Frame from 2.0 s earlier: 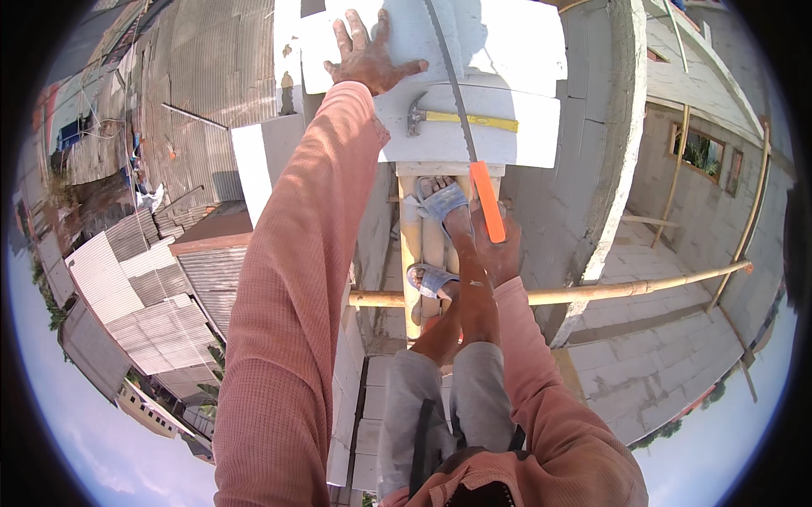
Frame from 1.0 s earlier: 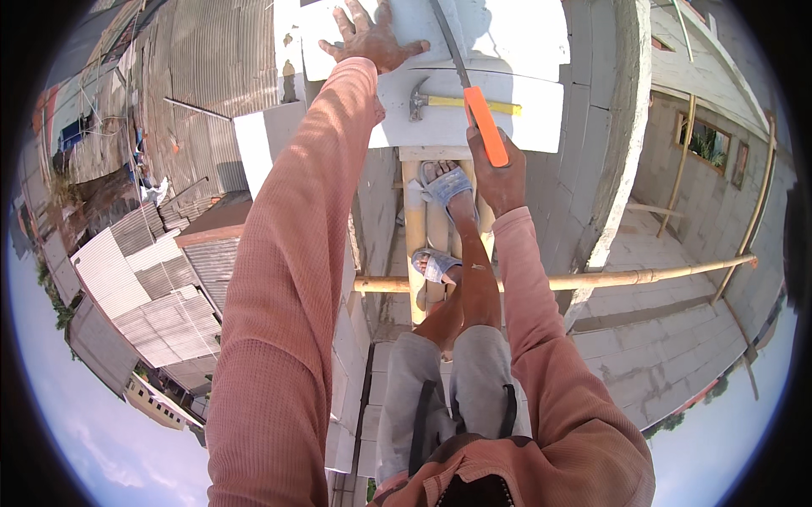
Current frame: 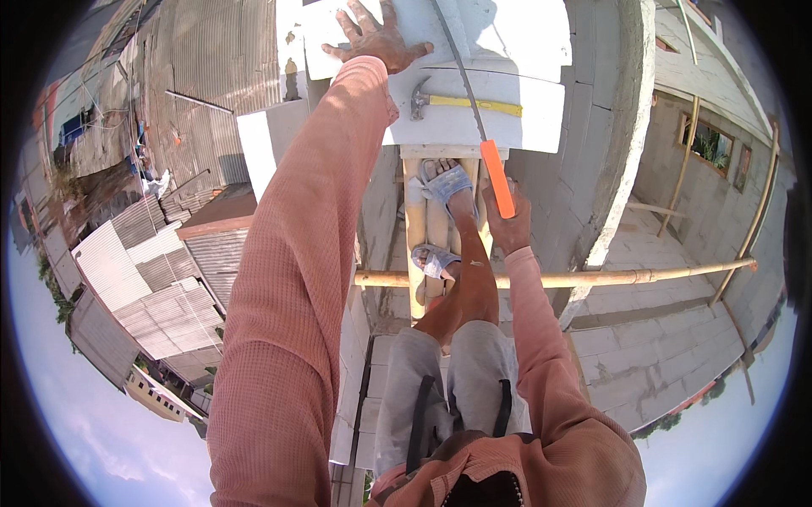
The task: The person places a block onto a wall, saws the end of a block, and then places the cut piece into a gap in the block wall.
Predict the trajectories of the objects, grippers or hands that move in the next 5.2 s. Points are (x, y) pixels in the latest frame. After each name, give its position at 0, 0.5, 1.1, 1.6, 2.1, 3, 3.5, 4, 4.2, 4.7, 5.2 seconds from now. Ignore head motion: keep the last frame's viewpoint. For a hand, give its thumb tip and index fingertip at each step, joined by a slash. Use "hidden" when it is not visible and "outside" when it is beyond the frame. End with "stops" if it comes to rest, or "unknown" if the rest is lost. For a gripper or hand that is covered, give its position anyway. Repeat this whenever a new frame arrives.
hand saw with orange handle: (483, 134) (491, 145) (493, 143) (486, 89) (491, 118) (483, 126) (492, 133) (490, 63) (483, 50) (486, 88) (477, 56)
white aerated concrete block: (411, 23) (409, 20) (407, 17) (413, 11) (410, 18) (407, 19) (407, 21) (409, 15) (406, 14) (399, 8) (393, 5)
right hand: (484, 185)/(488, 193) (492, 194)/(494, 198) (492, 191)/(498, 199) (488, 146)/(494, 158) (495, 174)/(498, 179) (483, 187)/(486, 183) (492, 190)/(499, 196) (496, 120)/(502, 134) (494, 107)/(498, 120) (487, 147)/(496, 158) (482, 103)/(494, 121)

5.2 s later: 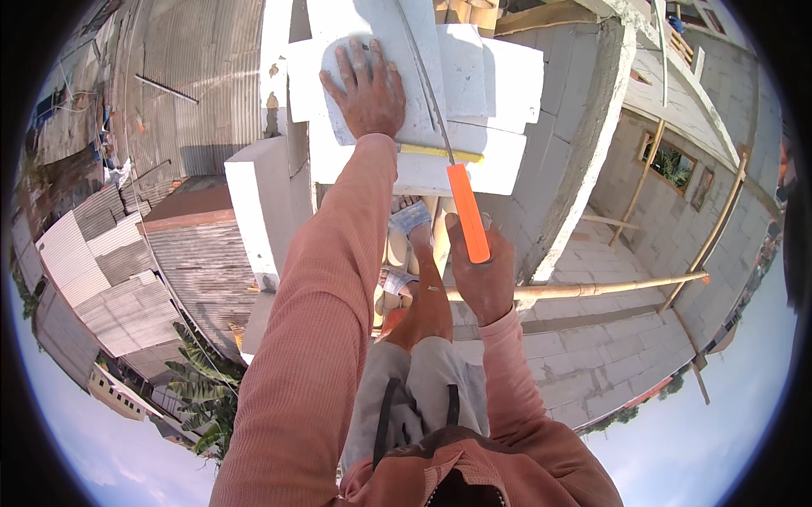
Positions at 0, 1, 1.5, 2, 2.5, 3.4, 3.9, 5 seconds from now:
hand saw with orange handle: (452, 158) (449, 167) (454, 173) (454, 170) (451, 184) (443, 108) (448, 135) (445, 178)
white aerated concrete block: (379, 63) (378, 70) (381, 73) (385, 76) (384, 74) (388, 79) (390, 84) (376, 91)
right hand: (450, 208)/(457, 216) (456, 220)/(458, 224) (456, 228)/(460, 231) (456, 227)/(458, 223) (454, 238)/(455, 235) (440, 162)/(447, 172) (448, 193)/(449, 203) (448, 225)/(453, 232)

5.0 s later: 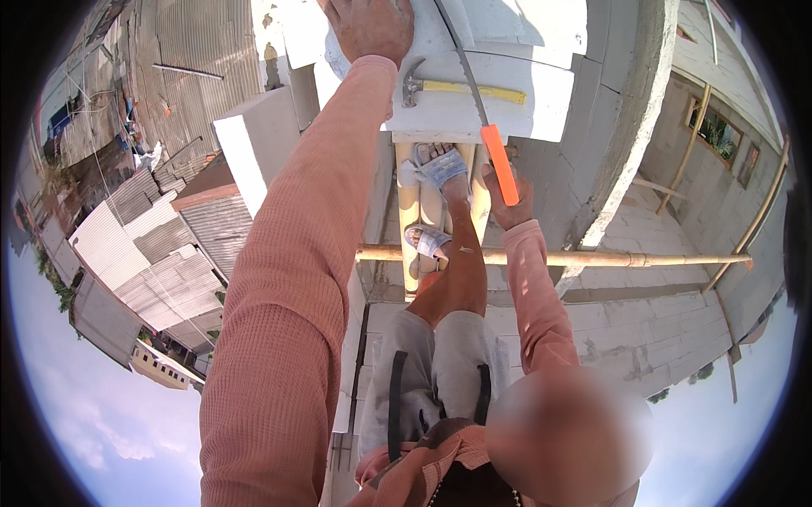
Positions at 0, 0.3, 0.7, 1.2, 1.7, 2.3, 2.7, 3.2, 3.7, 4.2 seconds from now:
hand saw with orange handle: (485, 120) (498, 136) (485, 126) (479, 131) (479, 138) (490, 177) (479, 157) (488, 167) (501, 174) (466, 109)
white aerated concrete block: (391, 23) (409, 8) (405, 3) (400, 3) (399, 2) (406, 1) (399, 1) (404, 12) (418, 6) (406, 2)
left hand: (396, 12)/outside (406, 11)/outside outside outside outside outside outside (401, 19)/outside outside outside
right hand: (490, 177)/(496, 186) (498, 189)/(505, 197) (479, 184)/(482, 181) (473, 200)/(476, 210) (479, 207)/(481, 210) (485, 243)/(488, 241) (480, 223)/(484, 222) (487, 218)/(489, 227) (492, 232)/(492, 230) (457, 174)/(463, 181)

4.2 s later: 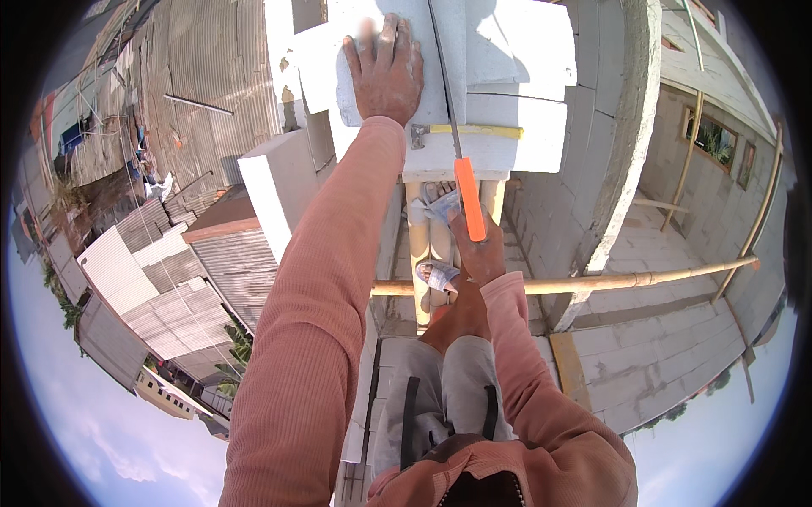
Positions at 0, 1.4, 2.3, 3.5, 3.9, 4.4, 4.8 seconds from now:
hand saw with orange handle: (459, 151) (497, 194) (476, 117) (539, 158) (561, 135) (480, 41) (480, 32)
white aerated concrete block: (400, 53) (411, 56) (419, 49) (411, 40) (416, 34) stops
left hand: (416, 49)/(403, 23) (410, 58)/(404, 31) (434, 42)/(412, 13) (427, 24)/(385, 7) (437, 34)/(399, 13) (436, 33)/(398, 14) (444, 33)/(407, 12)
right hand: (454, 211)/(461, 217) (498, 251)/(500, 249) (464, 169)/(466, 174) (548, 235)/(549, 235) (571, 222)/(578, 242) (495, 104)/(504, 114) (503, 93)/(509, 107)

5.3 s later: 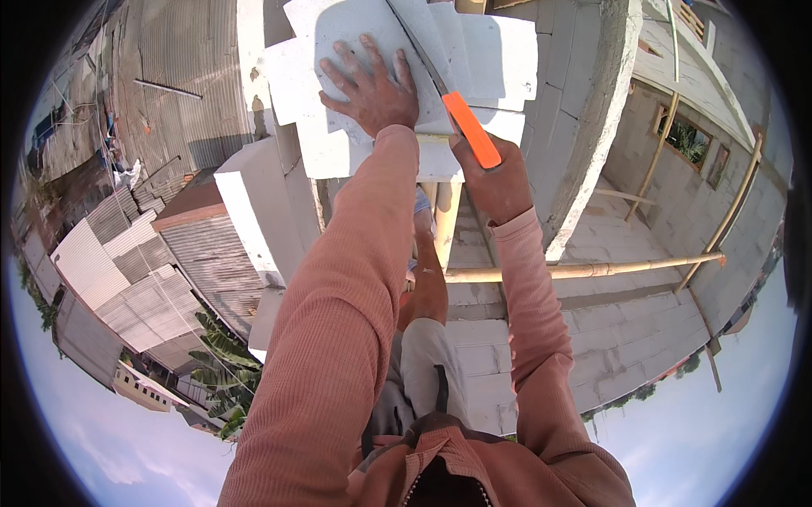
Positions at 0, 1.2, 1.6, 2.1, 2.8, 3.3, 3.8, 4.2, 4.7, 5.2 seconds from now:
hand saw with orange handle: (447, 94) (478, 199) (464, 159) (469, 171) (478, 184) (477, 173) (470, 153) (481, 194) (472, 164) (427, 172)
white aerated concrete block: (376, 61) (373, 70) (377, 74) (381, 75) (389, 73) (394, 71) (389, 72) (391, 82) (387, 69) (387, 78)
right hand: (457, 151)/(461, 163) (486, 254)/(488, 253) (473, 224)/(480, 234) (474, 224)/(479, 228) (483, 236)/(488, 242) (482, 229)/(485, 228) (474, 210)/(479, 214) (481, 241)/(483, 242) (477, 217)/(483, 225) (420, 217)/(424, 223)

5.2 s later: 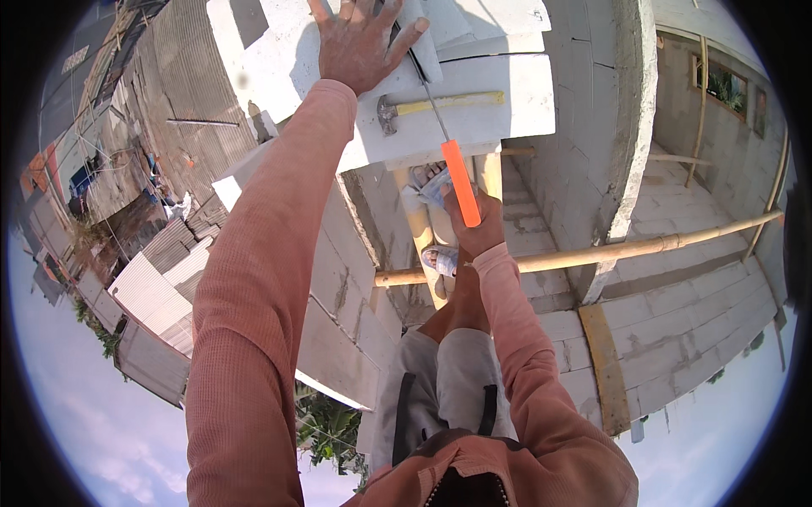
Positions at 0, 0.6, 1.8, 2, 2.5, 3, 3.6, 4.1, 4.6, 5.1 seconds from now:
hand saw with orange handle: (445, 136) (456, 156) (466, 173) (456, 131) (454, 125) (470, 163) (473, 151) (459, 123) (450, 131) (491, 185)
left hand: (405, 27)/outside (362, 36)/(349, 17) (394, 38)/(392, 3) (401, 41)/(399, 6) (403, 41)/(397, 6) (383, 46)/(384, 16) (392, 44)/(403, 22) (393, 40)/(399, 15) (394, 50)/(405, 28) (390, 31)/(404, 8)
right hand: (446, 193)/(453, 199) (461, 214)/(464, 212) (466, 222)/(471, 225) (462, 201)/(470, 212) (461, 193)/(468, 202) (474, 216)/(478, 221) (483, 213)/(488, 218) (466, 175)/(474, 186) (468, 193)/(474, 194) (491, 223)/(495, 221)

